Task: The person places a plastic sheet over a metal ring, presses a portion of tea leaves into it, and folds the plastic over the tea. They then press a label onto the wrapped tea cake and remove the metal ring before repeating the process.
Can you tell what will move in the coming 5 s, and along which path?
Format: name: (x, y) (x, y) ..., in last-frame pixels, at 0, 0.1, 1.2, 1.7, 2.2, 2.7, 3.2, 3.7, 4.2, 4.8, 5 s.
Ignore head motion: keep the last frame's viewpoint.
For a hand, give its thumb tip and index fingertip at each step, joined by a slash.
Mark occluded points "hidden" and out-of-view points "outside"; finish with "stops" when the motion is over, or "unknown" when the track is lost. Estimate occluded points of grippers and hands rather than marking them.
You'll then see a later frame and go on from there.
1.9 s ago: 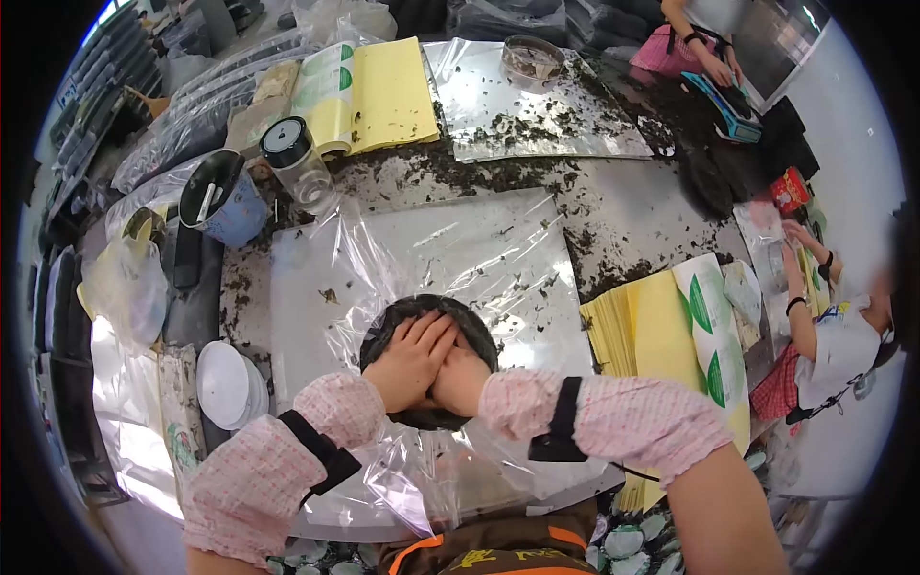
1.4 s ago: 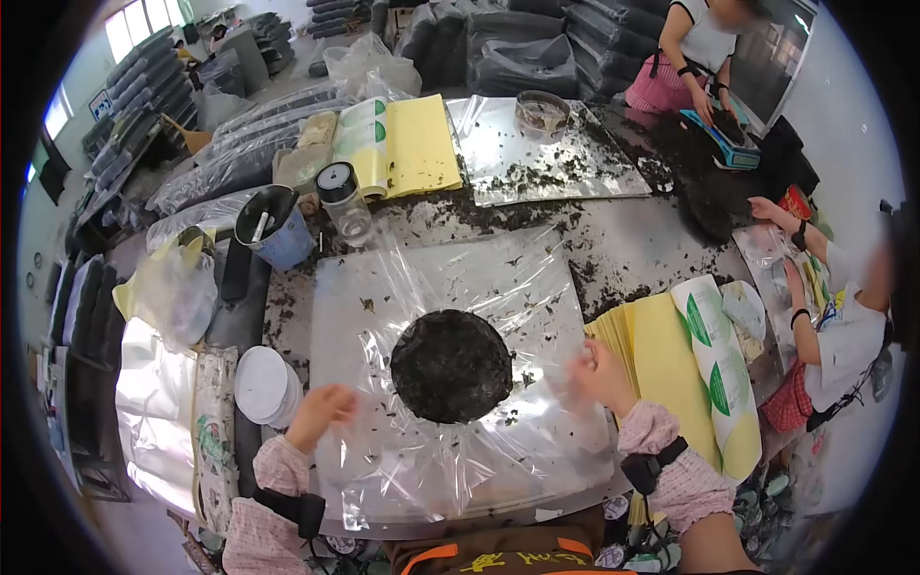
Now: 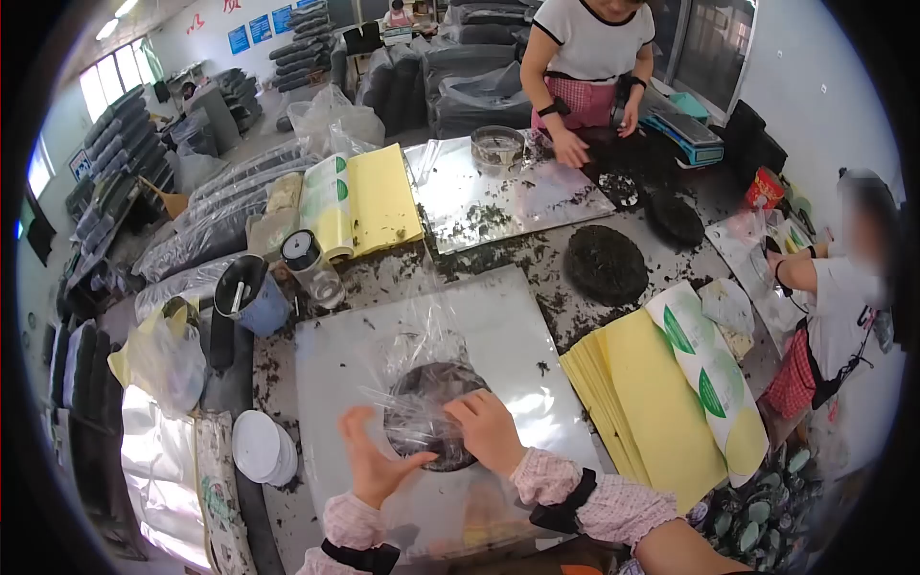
metal ring mold: (438, 417) (438, 417) (438, 417) (438, 417) (438, 417) (438, 417) (438, 417) (438, 417) (477, 466) (452, 466) (456, 472)
clear plastic sheet: (428, 391) (437, 395) (438, 416) (440, 421) (440, 421) (440, 421) (440, 421) (437, 425) hidden hidden hidden
round green and white label: (723, 388) (723, 388) (723, 388) (719, 390) (767, 380) (444, 416) (441, 420) (436, 427) hidden hidden hidden
clear plastic sheet: hidden hidden hidden hidden hidden hidden hidden hidden (405, 432) (424, 434) (424, 431)
left hand: (433, 438)/(404, 406) (449, 423)/(421, 389) (473, 440)/(448, 392) (453, 436)/(451, 400) (469, 444)/(452, 399) (469, 444)/(465, 409) (450, 438)/(440, 391) (401, 427)/(389, 402) (417, 472)/(410, 456) (355, 549)/(352, 544) (354, 551)/(352, 547)
right hand: (455, 430)/(446, 407) (458, 431)/(447, 412) (456, 416)/(456, 407) (697, 400)/(704, 386) (776, 395)/(778, 390) (459, 469)/(448, 409) (426, 460)/(405, 421) (419, 464)/(401, 415) (430, 485)/(414, 469) (498, 510)/(497, 458) (501, 511)/(500, 463)

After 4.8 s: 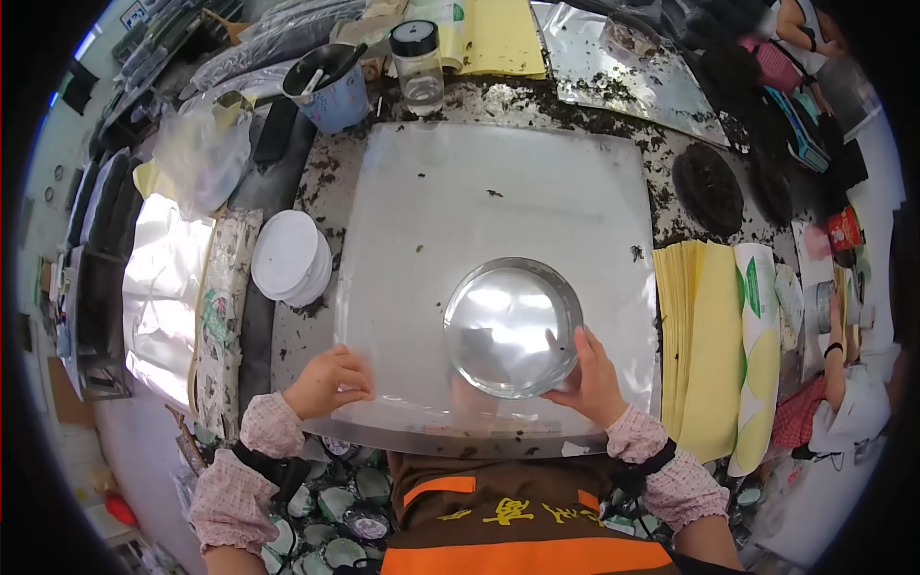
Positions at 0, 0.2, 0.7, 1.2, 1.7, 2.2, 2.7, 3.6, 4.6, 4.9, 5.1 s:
metal ring mold: (513, 328) (514, 335) (510, 347) (515, 259) stops
white paper disc: (283, 253) (283, 253) (283, 253) (283, 253) (284, 242) (282, 240) (522, 247) hidden hidden hidden hidden
thick dark tea disc: (707, 190) (707, 190) (707, 190) (707, 190) (707, 190) (684, 173) (688, 159) (513, 256) (516, 256) stops
thin dark tea disc: hidden hidden hidden hidden hidden hidden hidden (695, 160) (699, 156) (663, 100) (536, 236)
left hand: (367, 404)/(366, 397) (365, 407)/(366, 401) (362, 401)/(361, 392) (372, 413)/(378, 408) (290, 274)/(290, 266) (288, 268)/(284, 264) (512, 298)/(517, 283) (483, 290)/(497, 204) (520, 290)/(532, 235) (464, 242)/(468, 191) (460, 236)/(455, 194)
right hand: (543, 396)/(575, 332) (545, 398)/(574, 339) (543, 418)/(557, 391) (525, 347)/(540, 318) (693, 258)/(695, 247) (714, 194)/(720, 205) (729, 192)/(726, 190) (527, 282)/(528, 207) (673, 186)/(684, 162) (654, 181)/(648, 146) (535, 339)/(522, 285)

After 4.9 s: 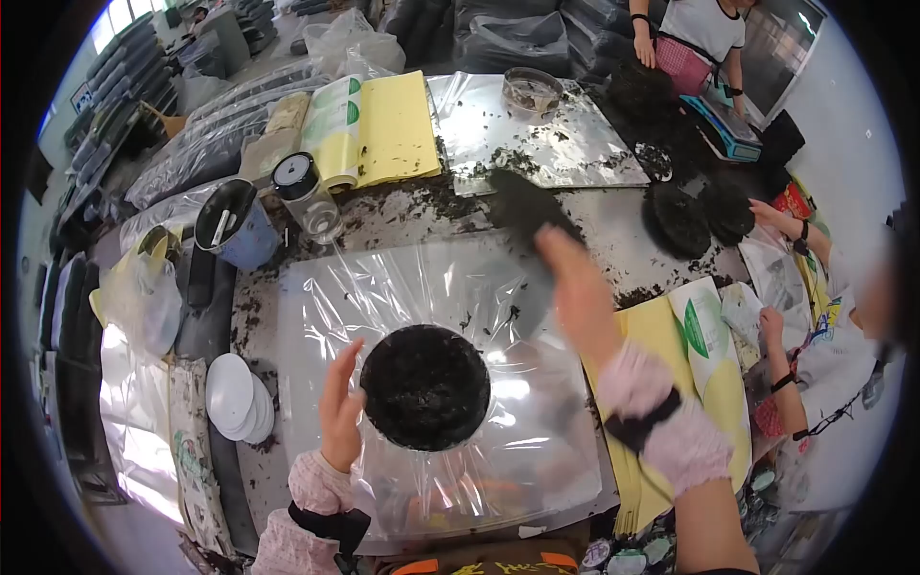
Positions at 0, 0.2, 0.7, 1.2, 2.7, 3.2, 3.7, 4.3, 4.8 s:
clear plastic sheet: (428, 385) (428, 385) (428, 385) (428, 385) (438, 354) (430, 382) (422, 390) stops
thin dark tea disc: (533, 213) (414, 400) (419, 397) (419, 396) hidden hidden hidden hidden hidden
round green and white label: (700, 316) (700, 316) (700, 316) (700, 316) (700, 316) (700, 316) (700, 316) (705, 326) (534, 368)
left hand: (365, 396)/(361, 346) (365, 385)/(352, 345) (428, 414)/(435, 361) (425, 405)/(443, 357) (461, 440)/(423, 367) (436, 413)/(408, 366) (467, 427)/(435, 364) stops
right hand: (548, 287)/(535, 253) (452, 463)/(428, 422) (405, 430)/(398, 362) (414, 417)/(405, 374) (440, 432)/(431, 409) (420, 432)/(414, 408) (454, 396)/(452, 387) (689, 345)/(693, 336) (553, 400)/(571, 346)

